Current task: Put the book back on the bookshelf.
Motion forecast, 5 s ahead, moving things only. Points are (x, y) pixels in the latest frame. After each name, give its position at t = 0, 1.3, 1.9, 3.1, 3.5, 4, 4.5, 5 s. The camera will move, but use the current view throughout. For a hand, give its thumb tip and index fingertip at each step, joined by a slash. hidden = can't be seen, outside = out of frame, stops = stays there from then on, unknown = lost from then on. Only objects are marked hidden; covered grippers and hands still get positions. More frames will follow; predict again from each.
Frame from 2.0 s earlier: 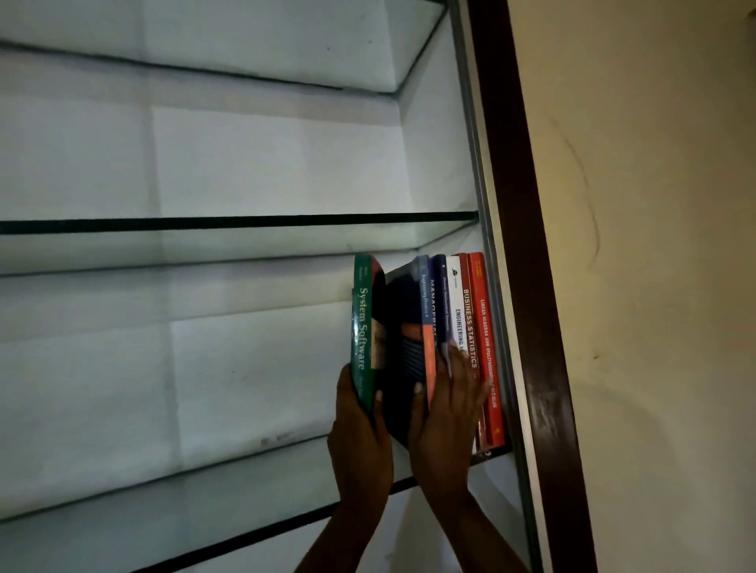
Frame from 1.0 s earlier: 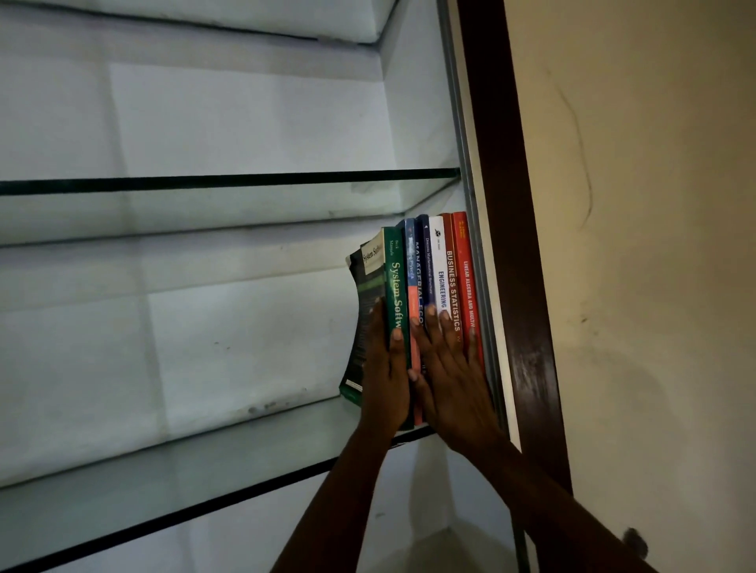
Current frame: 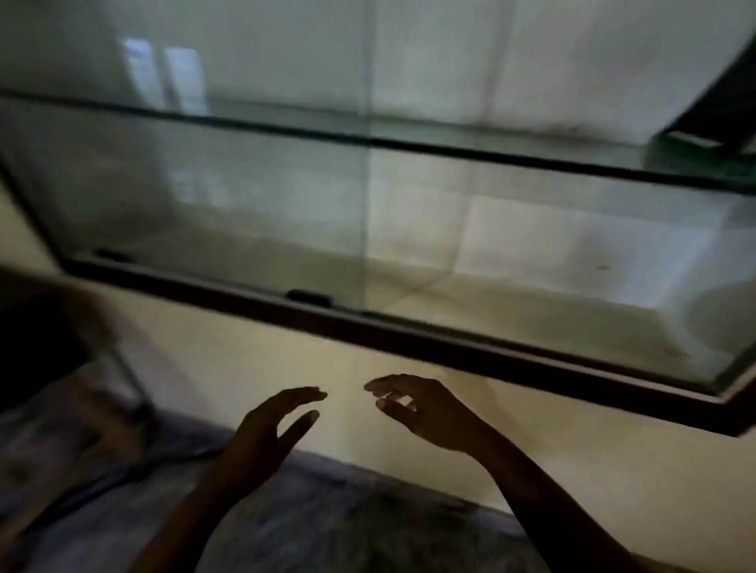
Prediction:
left hand: (326, 414)/(337, 399) outside outside outside outside outside outside outside
right hand: (373, 398)/(364, 384) outside outside outside outside outside outside outside

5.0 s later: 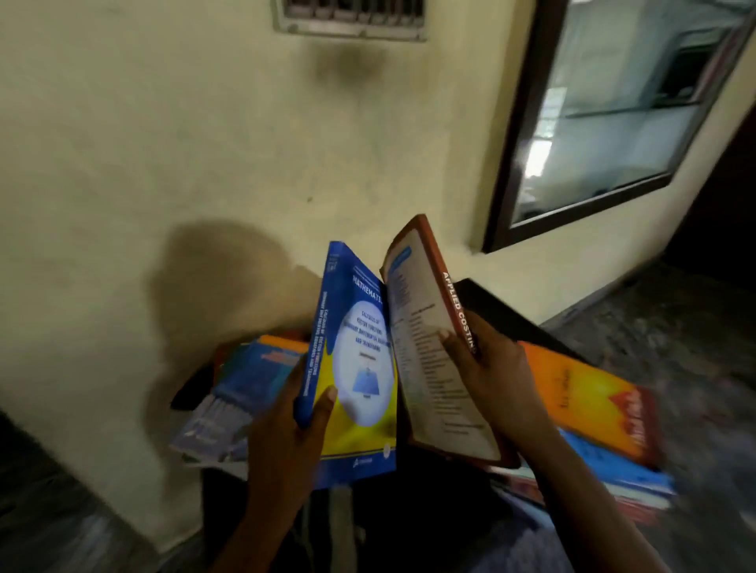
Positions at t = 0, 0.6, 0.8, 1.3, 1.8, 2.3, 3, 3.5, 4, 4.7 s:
brown Applied Costing book: (439, 343) outside outside outside outside outside outside (744, 48) (725, 66) (726, 61)
blue and yellow Mathematics book: (352, 364) outside outside outside outside outside outside (751, 44) (738, 54) (725, 60)
left hand: (336, 392)/(316, 356) outside outside outside outside (750, 202)/(727, 196) outside (720, 76)/(723, 63) (712, 78)/(712, 64) (716, 69)/(705, 60)
right hand: (444, 332)/(438, 308) outside outside outside outside outside outside (724, 67)/(724, 56) (717, 68)/(713, 60) (709, 72)/(711, 61)

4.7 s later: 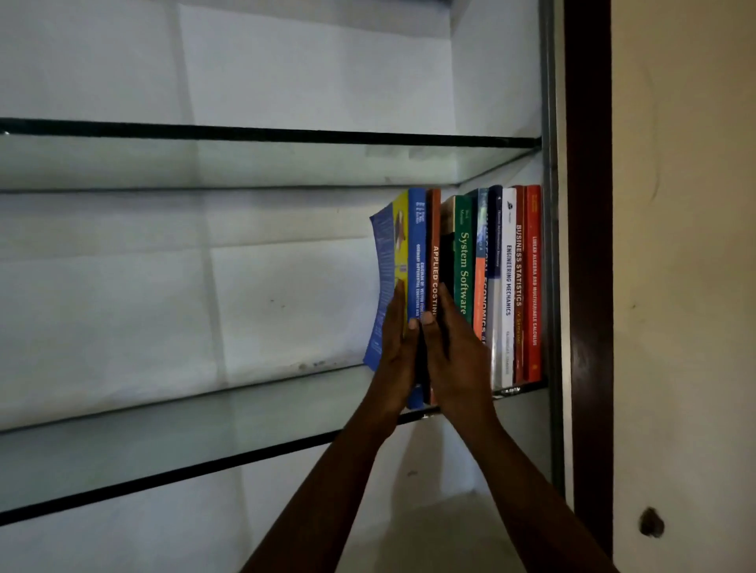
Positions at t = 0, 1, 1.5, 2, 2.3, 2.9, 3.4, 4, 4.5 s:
brown Applied Costing book: (435, 289) (462, 292) hidden hidden hidden hidden hidden hidden hidden
left hand: (425, 312)/(412, 279) (391, 473)/(393, 437) unknown
right hand: (426, 318)/(438, 283) (411, 473)/(396, 427) unknown

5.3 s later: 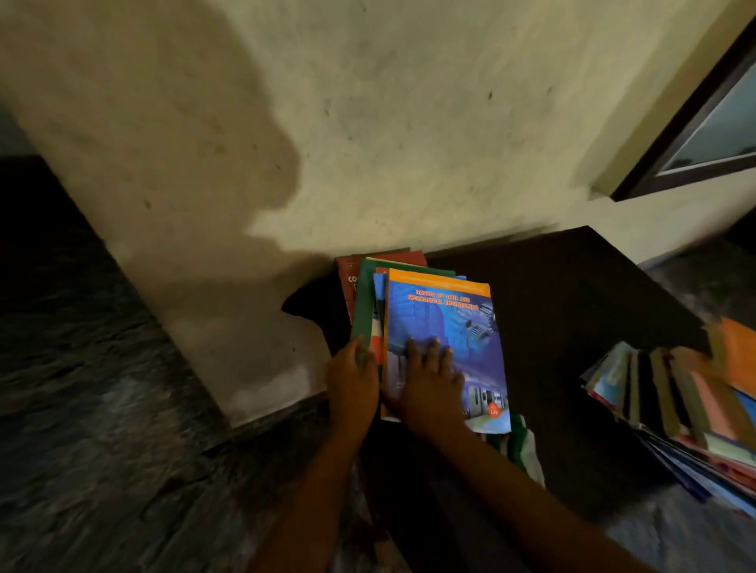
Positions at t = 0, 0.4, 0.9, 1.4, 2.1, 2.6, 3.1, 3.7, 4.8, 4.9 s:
blue and orange book with orange spine: (445, 351) (450, 315) (593, 331) outside outside outside outside outside outside outside
blue and black Engineering book: (379, 289) (418, 360) (525, 332) outside outside outside outside outside outside outside
left hand: (366, 344)/(363, 340) (398, 330)/(402, 323) (546, 320)/(535, 296) outside outside outside outside outside outside outside
right hand: (377, 381)/(413, 333) (439, 344)/(447, 314) (640, 357)/(643, 322) outside outside outside outside outside outside outside

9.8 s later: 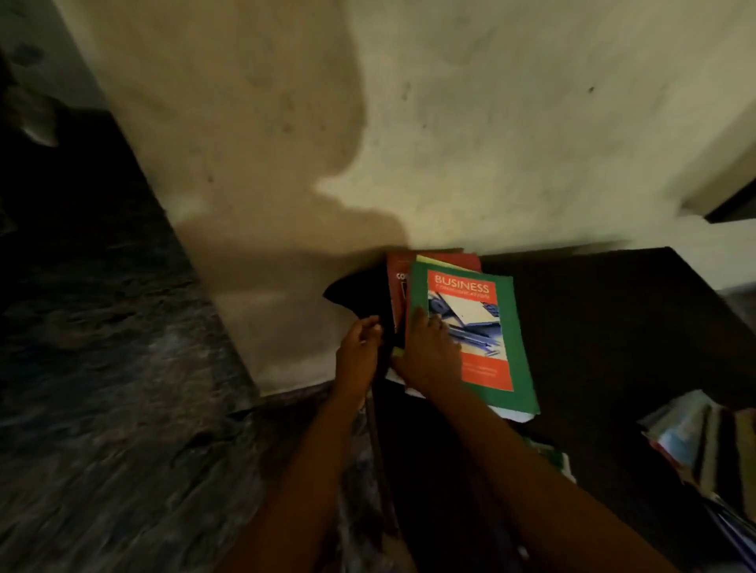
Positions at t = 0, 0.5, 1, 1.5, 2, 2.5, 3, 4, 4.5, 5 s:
dark green Business book with red spine: (469, 333) (504, 331) (591, 345) outside outside outside outside outside outside outside
light green law book with gavel cover: (435, 261) (443, 331) (548, 316) outside outside outside outside outside outside outside
left hand: (381, 331)/(384, 324) (427, 319)/(424, 315) (550, 340)/(536, 300) unknown
right hand: (396, 354)/(422, 313) (473, 338)/(481, 312) (623, 368)/(630, 334) unknown

